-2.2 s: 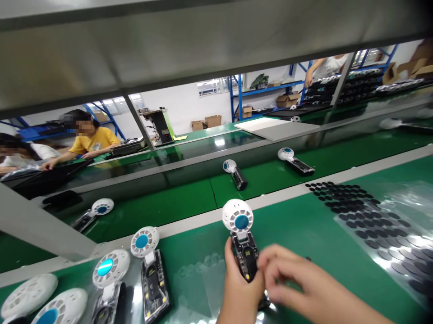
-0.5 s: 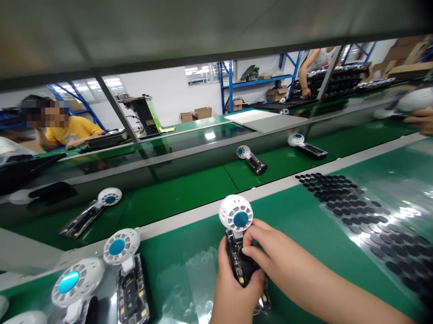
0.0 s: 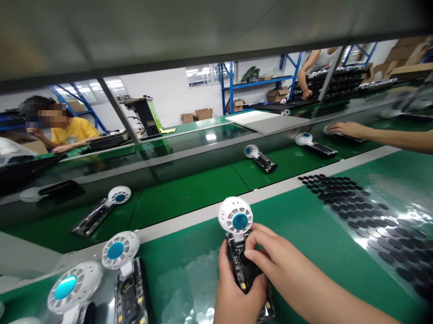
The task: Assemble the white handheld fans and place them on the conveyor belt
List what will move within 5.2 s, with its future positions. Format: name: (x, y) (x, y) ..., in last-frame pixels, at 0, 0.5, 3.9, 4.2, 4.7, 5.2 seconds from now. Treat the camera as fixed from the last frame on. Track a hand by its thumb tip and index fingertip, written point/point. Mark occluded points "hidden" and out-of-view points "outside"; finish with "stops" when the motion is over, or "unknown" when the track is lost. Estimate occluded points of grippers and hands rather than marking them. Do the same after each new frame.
white handheld fan: (242, 253) (243, 254) (277, 150) stops
white handheld fan: (101, 212) (101, 212) (250, 252) (250, 248) (250, 246) (250, 244)
left hand: (261, 273)/(229, 240) (262, 273)/(230, 241) (231, 235)/(228, 226) stops

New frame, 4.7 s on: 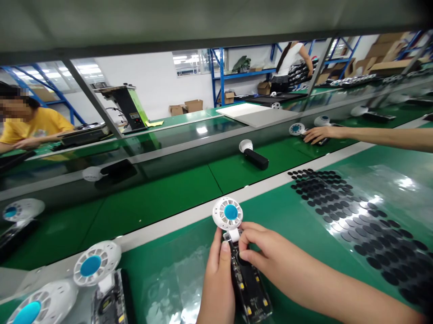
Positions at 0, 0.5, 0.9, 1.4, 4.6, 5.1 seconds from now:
white handheld fan: (241, 258) (242, 255) (241, 259) (240, 257) (248, 169) (248, 169)
white handheld fan: (15, 226) (15, 226) (15, 226) (15, 226) (230, 281) (237, 289)
left hand: (224, 239)/(221, 227) (223, 238)/(221, 228) (227, 241)/(225, 228) (241, 255)/(219, 228) (209, 256)/(242, 265) (219, 260)/(232, 249)
right hand: (247, 250)/(247, 259) (248, 254)/(248, 265) (246, 258)/(240, 240) (259, 224)/(253, 219) unknown

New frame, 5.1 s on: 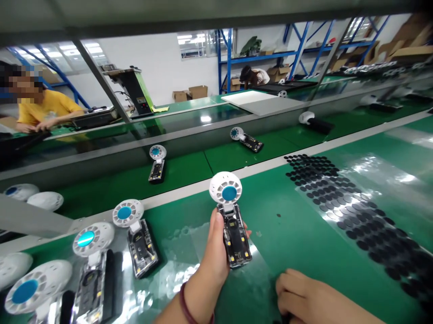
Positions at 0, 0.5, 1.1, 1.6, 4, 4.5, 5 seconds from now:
white handheld fan: (231, 220) (236, 219) (235, 217) (231, 217) (206, 145) stops
white handheld fan: (157, 164) (157, 164) (157, 164) (157, 164) (235, 192) (240, 186) (240, 187)
left hand: (219, 212)/(230, 208) (224, 212)/(228, 209) (223, 212)/(228, 206) (223, 212)/(223, 210) (242, 211)/(219, 197) (243, 217)/(225, 196) (244, 218)/(226, 196)
right hand: (292, 314)/(285, 321) (278, 294)/(288, 306) (240, 219)/(245, 225) (241, 222)/(241, 224) unknown

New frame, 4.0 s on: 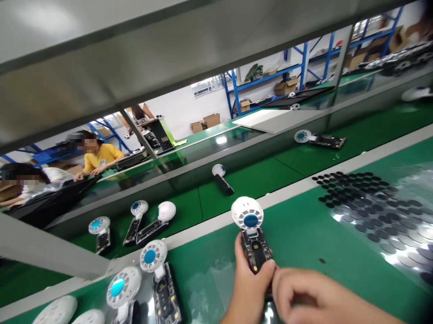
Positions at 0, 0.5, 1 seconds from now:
left hand: (271, 257)/(243, 234) (275, 264)/(250, 234) (276, 266)/(251, 233)

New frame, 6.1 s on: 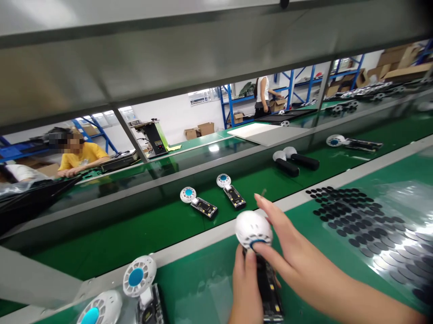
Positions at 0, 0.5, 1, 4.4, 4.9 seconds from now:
white handheld fan: (261, 265) (253, 254) (253, 249) (268, 179) (268, 179)
white handheld fan: (198, 202) (198, 202) (198, 202) outside (244, 316)
left hand: (247, 244)/(257, 245) (239, 241)/(261, 255) (242, 244)/(248, 246) (240, 269)/(254, 271) (240, 271)/(254, 260)
right hand: (265, 243)/(258, 204) (270, 234)/(273, 239) (264, 249)/(263, 259) unknown

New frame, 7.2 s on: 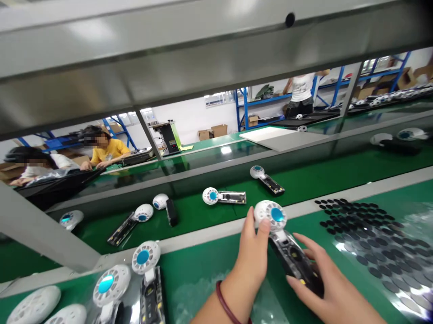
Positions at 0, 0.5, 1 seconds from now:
white handheld fan: (288, 248) (252, 306) (256, 303)
left hand: (260, 216)/(252, 206) (223, 245)/(245, 257) (230, 249)/(237, 248)

